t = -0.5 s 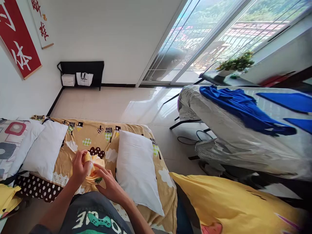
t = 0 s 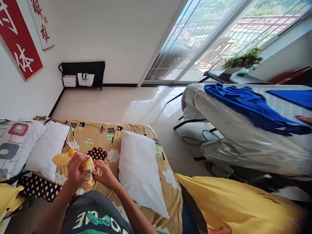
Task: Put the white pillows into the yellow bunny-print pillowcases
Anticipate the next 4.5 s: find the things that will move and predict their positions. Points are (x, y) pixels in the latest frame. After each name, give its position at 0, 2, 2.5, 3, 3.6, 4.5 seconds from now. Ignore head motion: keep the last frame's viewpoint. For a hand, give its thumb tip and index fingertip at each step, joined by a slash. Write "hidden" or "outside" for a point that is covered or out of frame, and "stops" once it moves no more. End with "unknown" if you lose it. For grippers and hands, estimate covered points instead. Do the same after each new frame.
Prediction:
yellow bunny-print pillowcase: (80, 164) (93, 159) (85, 164) (96, 165) (97, 167) (96, 153)
right hand: (94, 174)/(93, 170) (100, 174)/(96, 170) (99, 156)/(98, 149) (111, 146)/(111, 145) (98, 158)/(100, 146) (138, 139)/(136, 139)

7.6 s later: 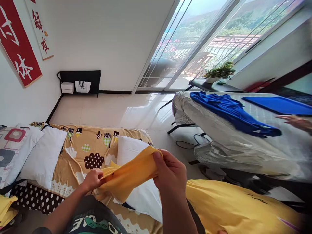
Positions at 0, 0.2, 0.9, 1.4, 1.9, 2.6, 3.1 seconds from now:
yellow bunny-print pillowcase: (128, 175) (121, 175) (126, 172) (123, 172) (100, 165) (95, 163) (94, 173)
left hand: (108, 180)/(101, 181) (94, 159)/(87, 164) (82, 173)/(84, 174) (82, 167)/(81, 170) (63, 147)/(60, 153) (59, 149)/(55, 155) (91, 152)/(91, 157)
right hand: (152, 151)/(148, 152) (148, 154)/(144, 154) (167, 149)/(161, 151) (168, 149)/(162, 150) (151, 144)/(149, 148) (134, 141)/(133, 146) (95, 156)/(94, 159)

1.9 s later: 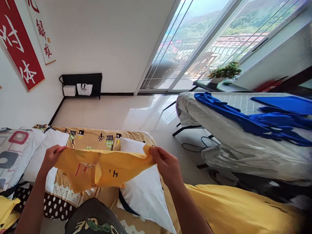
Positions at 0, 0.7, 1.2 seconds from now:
yellow bunny-print pillowcase: (101, 167) (96, 165) (96, 175)
left hand: (64, 149)/(62, 155) (60, 151)/(57, 157) (92, 154)/(92, 159)
right hand: (152, 146)/(151, 150) (135, 143)/(135, 148) (96, 158)/(95, 161)

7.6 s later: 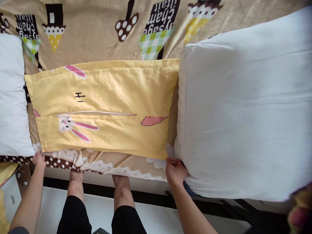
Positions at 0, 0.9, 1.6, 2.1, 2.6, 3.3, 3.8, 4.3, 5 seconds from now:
left hand: (39, 148)/(40, 150) (62, 144)/(57, 135) (71, 121)/(71, 111) (64, 85)/(56, 72) (47, 84)/(39, 76) (46, 86)/(39, 77) (46, 86)/(39, 76) (46, 86)/(39, 76) (45, 84)/(37, 75)

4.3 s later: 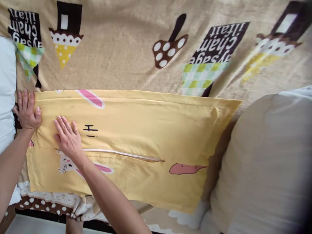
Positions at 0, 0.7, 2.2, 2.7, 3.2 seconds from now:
yellow bunny-print pillowcase: (119, 146) (119, 146) (119, 146) (121, 146) (128, 141)
left hand: (41, 108)/(31, 92) (38, 106)/(28, 91) (71, 180)/(62, 172) (105, 169)/(102, 166) (103, 176)/(103, 177)
right hand: (60, 135)/(58, 120) (185, 144)/(199, 130) (152, 187)/(152, 179) (108, 161)/(103, 160) (105, 151)/(100, 137)

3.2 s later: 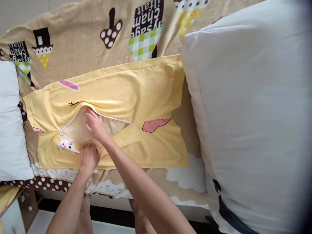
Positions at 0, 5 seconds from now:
yellow bunny-print pillowcase: (107, 114) (79, 130)

